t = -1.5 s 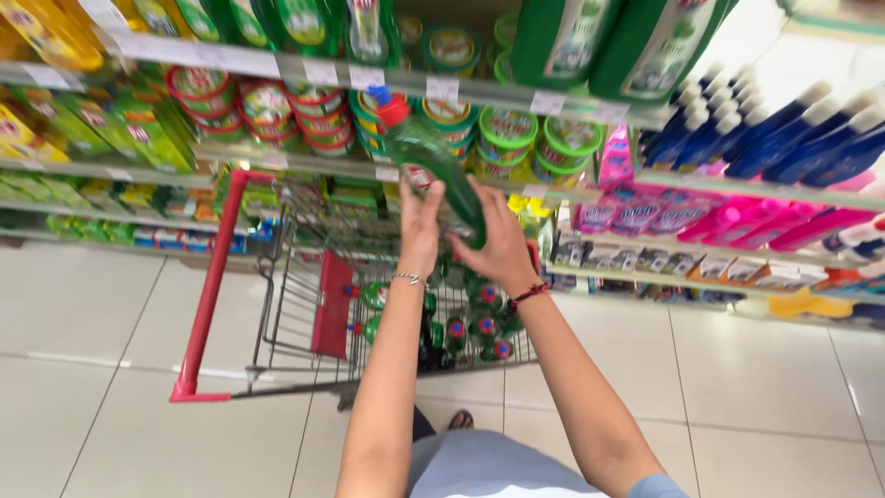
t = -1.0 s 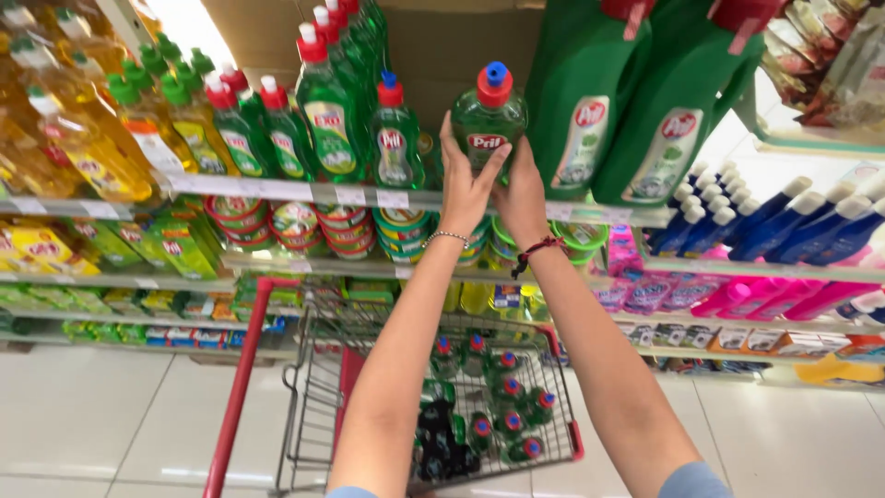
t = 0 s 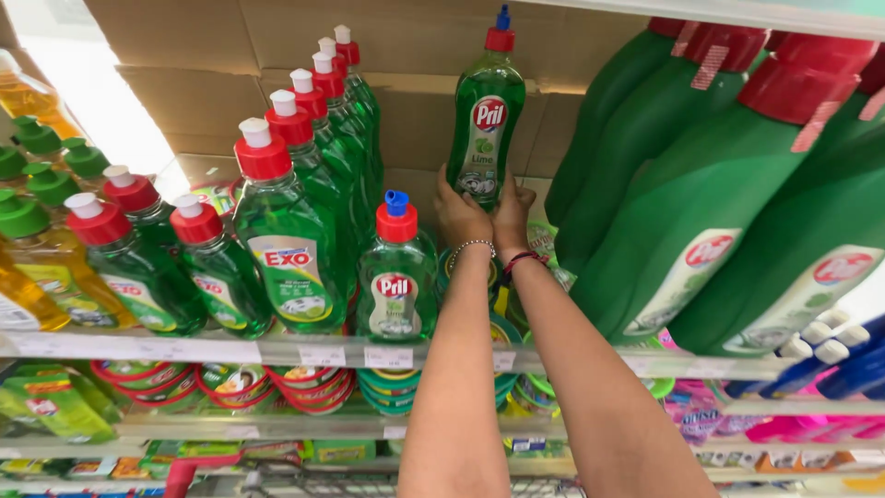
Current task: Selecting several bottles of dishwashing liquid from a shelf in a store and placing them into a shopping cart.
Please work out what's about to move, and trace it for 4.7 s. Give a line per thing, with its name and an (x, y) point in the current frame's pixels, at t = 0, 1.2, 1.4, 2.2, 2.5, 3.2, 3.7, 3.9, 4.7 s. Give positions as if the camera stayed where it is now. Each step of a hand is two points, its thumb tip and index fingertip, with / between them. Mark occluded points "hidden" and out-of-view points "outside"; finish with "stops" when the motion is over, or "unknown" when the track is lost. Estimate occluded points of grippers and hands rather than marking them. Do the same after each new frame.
green Pril dish soap bottle: (487, 125) (566, 142) stops
left hand: (467, 197)/(440, 165) (473, 219)/(445, 182) (484, 237)/(444, 208) outside outside outside outside outside outside/(497, 458)
right hand: (470, 200)/(507, 164) (499, 218)/(504, 186) (496, 238)/(499, 212) outside outside outside outside outside outside/(593, 475)

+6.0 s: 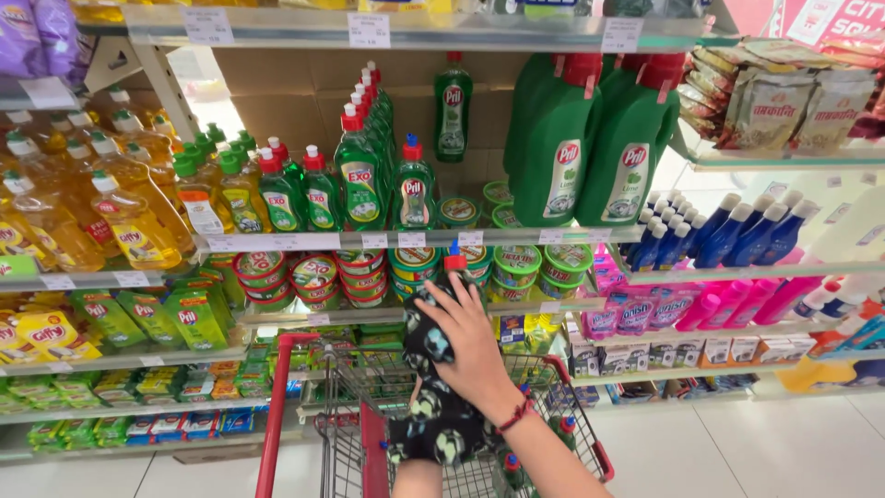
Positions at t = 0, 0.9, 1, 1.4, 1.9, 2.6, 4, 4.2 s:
green Pril dish soap bottle: (445, 339) (440, 369) (440, 370) (476, 374) (465, 344) (452, 343) (444, 351) (443, 354)
black patterned cloth: (436, 373) (429, 354) (422, 374) (469, 266) (491, 294) (506, 270) (432, 278) (431, 289)
left hand: (429, 349)/(456, 340) (404, 350)/(423, 320) (412, 340)/(432, 315) (446, 341)/(487, 341) (445, 315)/(443, 290) (434, 340)/(460, 323) (409, 335)/(434, 314) (410, 336)/(435, 317)
right hand: (435, 342)/(422, 292) (407, 392)/(404, 358) (403, 401)/(394, 367) (450, 267)/(459, 248) (459, 314)/(501, 274) (508, 273)/(539, 261) (421, 310)/(417, 281) (422, 313)/(421, 285)

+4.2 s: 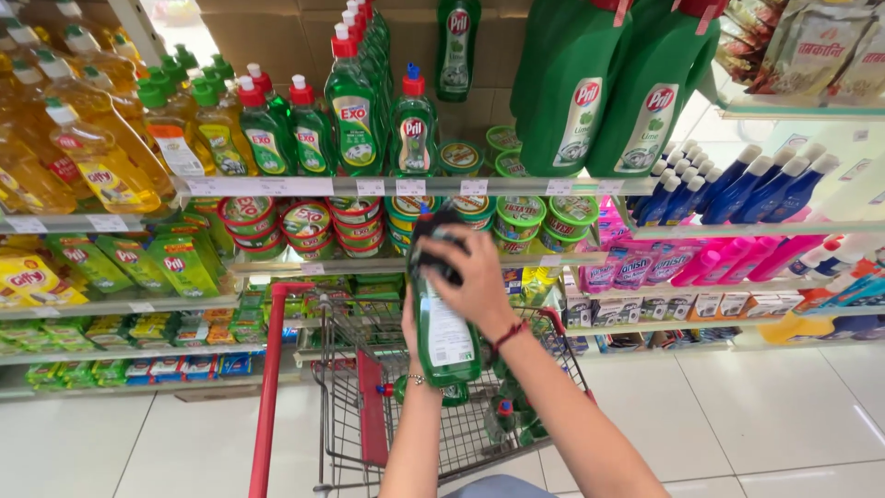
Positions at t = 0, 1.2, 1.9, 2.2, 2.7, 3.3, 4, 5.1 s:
green Pril dish soap bottle: (456, 44) (456, 44) (456, 44) (456, 44) (456, 44) (456, 44) (456, 44) (448, 27)
green Pril dish soap bottle: (445, 311) (436, 351) (489, 118) (477, 109) (484, 85) (483, 73) (481, 69) (482, 65)
black patterned cloth: (438, 249) (443, 396) stops
left hand: (410, 290)/(437, 272) (463, 350)/(420, 329) (519, 130)/(468, 95) (496, 112)/(451, 87) (467, 119)/(455, 97) (462, 109)/(453, 96) (455, 110)/(437, 82) (456, 72)/(414, 68)
right hand: (426, 272)/(425, 242) (440, 388)/(455, 340) (497, 162)/(514, 121) (480, 146)/(495, 113) (472, 135)/(502, 101) (468, 124)/(506, 103) (468, 119)/(499, 93) (461, 116)/(502, 80)

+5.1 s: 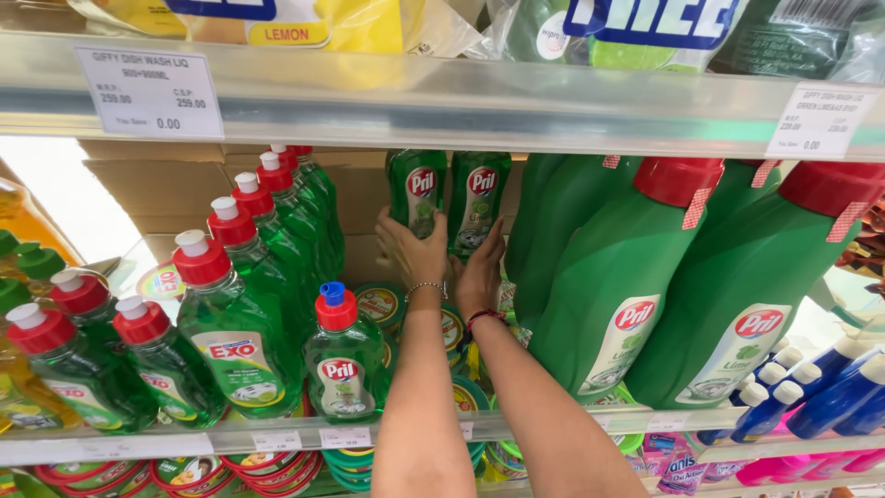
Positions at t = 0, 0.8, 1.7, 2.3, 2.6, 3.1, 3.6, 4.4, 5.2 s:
green Pril dish soap bottle: (418, 194) (424, 200) hidden hidden hidden hidden hidden (327, 301) (327, 301)
green Pril dish soap bottle: (478, 198) (483, 201) hidden hidden hidden hidden hidden (417, 289) (417, 289)
left hand: (444, 210)/(389, 205) (447, 236)/(386, 224) outside outside outside outside outside outside outside
right hand: (453, 259)/(506, 217) (455, 255)/(510, 221) outside outside outside outside outside outside outside

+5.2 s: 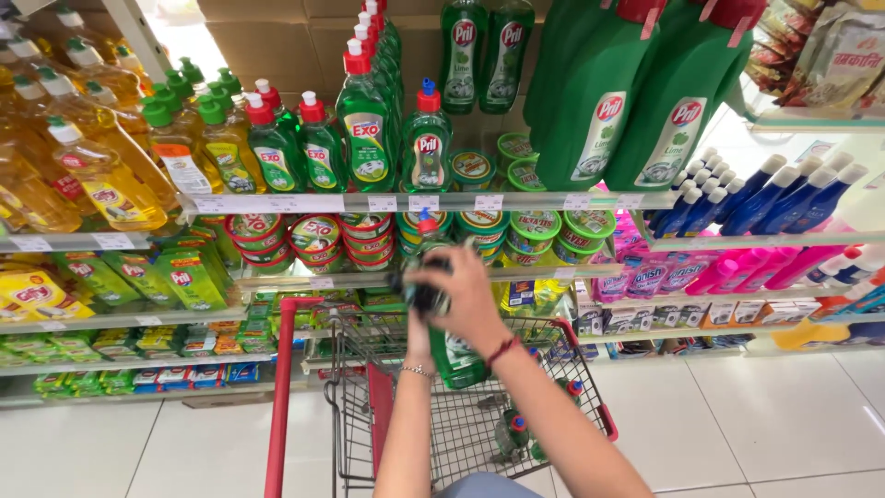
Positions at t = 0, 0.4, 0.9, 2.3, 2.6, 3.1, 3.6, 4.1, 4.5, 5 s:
green Pril dish soap bottle: (447, 311) (458, 328) (457, 298) (470, 319) (454, 293) (466, 313) (472, 331) (472, 291) (432, 324) (424, 387)
black patterned cloth: (426, 286) (448, 240) (485, 270) (467, 286) (447, 343) (449, 307) (466, 271) (522, 278) (444, 360) (457, 393)
left hand: (414, 294)/(435, 282) (428, 298)/(481, 308) (436, 283)/(426, 254) (407, 306)/(449, 283) (392, 303)/(461, 264) (418, 299)/(460, 273) (443, 305)/(463, 294) (439, 283)/(441, 264) (412, 318)/(440, 300) (423, 385)/(414, 383)
right hand: (419, 309)/(411, 273) (451, 237)/(459, 227) (455, 293)/(479, 268) (461, 276)/(469, 241) (446, 365)/(433, 329) (445, 326)/(432, 296) (454, 290)/(468, 251) (495, 296)/(495, 281) (444, 384)/(437, 353) (451, 398)/(463, 379)

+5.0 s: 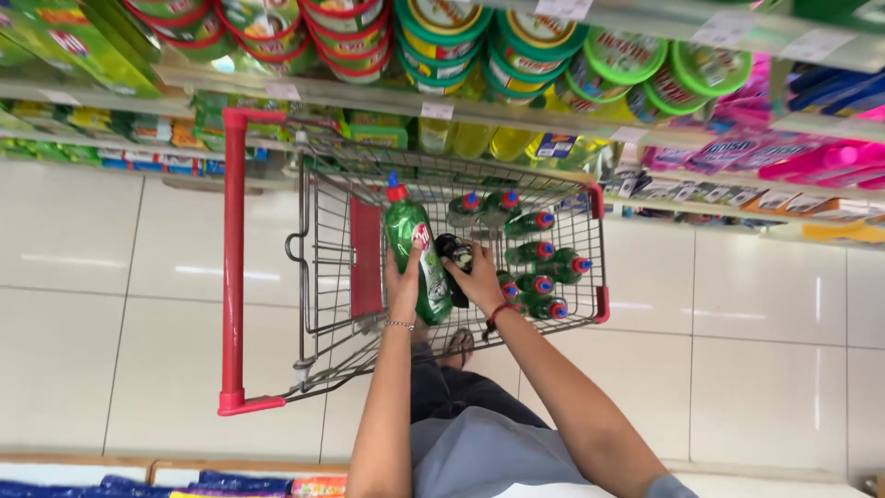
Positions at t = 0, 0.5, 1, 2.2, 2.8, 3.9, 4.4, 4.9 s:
green Pril dish soap bottle: (416, 253) (451, 247) (634, 6) outside outside outside hidden hidden
black patterned cloth: (455, 260) (461, 297) (461, 297) (461, 297) (461, 297) (461, 297) (437, 273) (449, 292)
left hand: (417, 246)/(407, 238) (452, 250)/(447, 237) (603, 37)/outside outside outside outside (425, 272)/(427, 265) (443, 310)/(439, 294)
right hand: (447, 260)/(464, 240) (452, 288)/(465, 238) (554, 101)/(611, 35) outside outside (621, 19)/(599, 8) (454, 274)/(451, 249) (444, 302)/(455, 263)

